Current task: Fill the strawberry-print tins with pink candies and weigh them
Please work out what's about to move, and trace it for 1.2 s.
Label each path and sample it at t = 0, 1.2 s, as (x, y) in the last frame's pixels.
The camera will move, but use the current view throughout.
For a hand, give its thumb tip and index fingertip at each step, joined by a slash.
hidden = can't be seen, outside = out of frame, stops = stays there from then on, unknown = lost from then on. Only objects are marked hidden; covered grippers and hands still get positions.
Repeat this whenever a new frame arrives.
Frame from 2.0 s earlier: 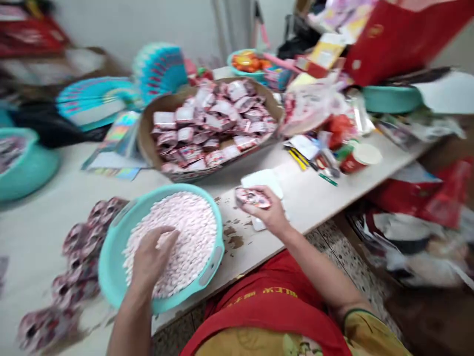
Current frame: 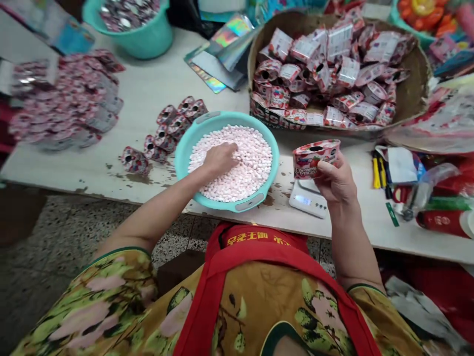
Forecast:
strawberry-print tin: (315, 159) (241, 152)
left hand: (239, 160)/(237, 152) (222, 104)/(222, 124)
right hand: (310, 163)/(315, 149) (232, 161)/(232, 149)

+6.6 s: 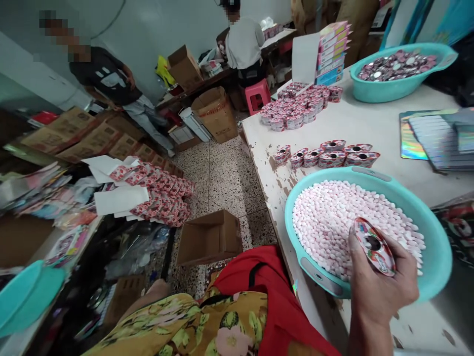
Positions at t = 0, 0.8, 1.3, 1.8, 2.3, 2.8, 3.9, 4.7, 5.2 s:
strawberry-print tin: hidden outside outside outside outside (433, 321) (442, 350) outside outside
strawberry-print tin: (373, 247) hidden hidden outside outside stops

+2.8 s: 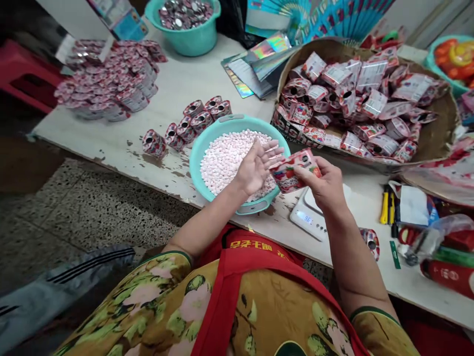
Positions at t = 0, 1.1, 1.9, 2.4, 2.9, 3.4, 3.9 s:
strawberry-print tin: (295, 170) (302, 179) (335, 199) (335, 199) (335, 199) (296, 164) (276, 168)
left hand: (261, 136)/(277, 145) (255, 142)/(257, 146) (240, 156)/(242, 153) (241, 156)/(244, 153) (260, 170)/(261, 166) (253, 134)/(275, 139) (261, 147)/(264, 147)
right hand: (294, 169)/(297, 167) (291, 189)/(300, 174) (352, 212)/(361, 208) (358, 223)/(363, 222) (334, 212)/(354, 207) (296, 161)/(300, 160) (272, 165)/(277, 161)

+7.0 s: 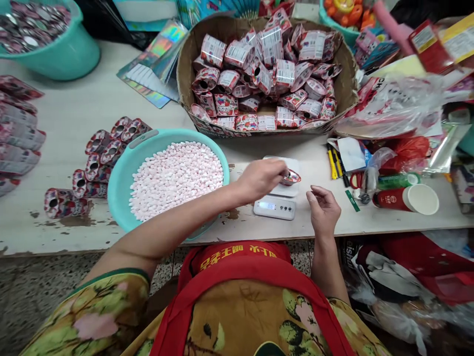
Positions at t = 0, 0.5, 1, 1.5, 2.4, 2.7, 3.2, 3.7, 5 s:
strawberry-print tin: (289, 177) (295, 173) (190, 184) (60, 197) (59, 202) stops
strawberry-print tin: hidden (333, 209) (307, 185) (287, 174) (287, 173) (287, 174) (128, 178) (106, 197) (99, 196)
strawberry-print tin: hidden hidden hidden hidden hidden hidden hidden (257, 64) (191, 181)
left hand: (279, 178)/(282, 181) (289, 171)/(291, 168) unknown
right hand: (309, 193)/(312, 189) (320, 204)/(340, 202) (300, 187)/(313, 179) (298, 179)/(308, 166) (309, 184)/(314, 179) (286, 181)/(296, 171) (223, 158)/(229, 124) (248, 81)/(260, 59) (184, 187)/(195, 170)

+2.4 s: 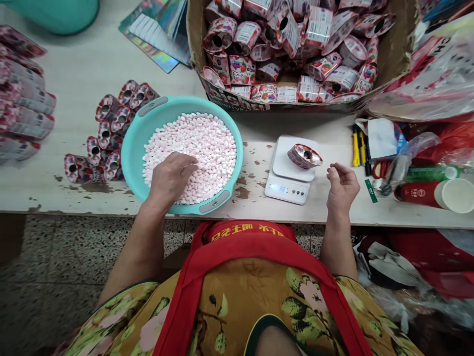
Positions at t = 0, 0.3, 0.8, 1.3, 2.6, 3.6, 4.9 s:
strawberry-print tin: (304, 156) (305, 157) (140, 147) (121, 168) (115, 166) stops
strawberry-print tin: hidden hidden hidden (286, 12) (205, 156) (191, 144) (205, 150)
left hand: (196, 165)/(198, 164) (203, 161)/(202, 150) (150, 152)/(133, 126) (140, 175)/(124, 159) (162, 117)/(172, 127) (158, 91)/(158, 106) (178, 122)/(181, 126)
right hand: (330, 169)/(335, 165) (303, 165)/(315, 155) (241, 132)/(250, 89) (271, 39)/(290, 5) (198, 161)/(209, 144) (188, 154)/(188, 141) (204, 156)/(211, 135)

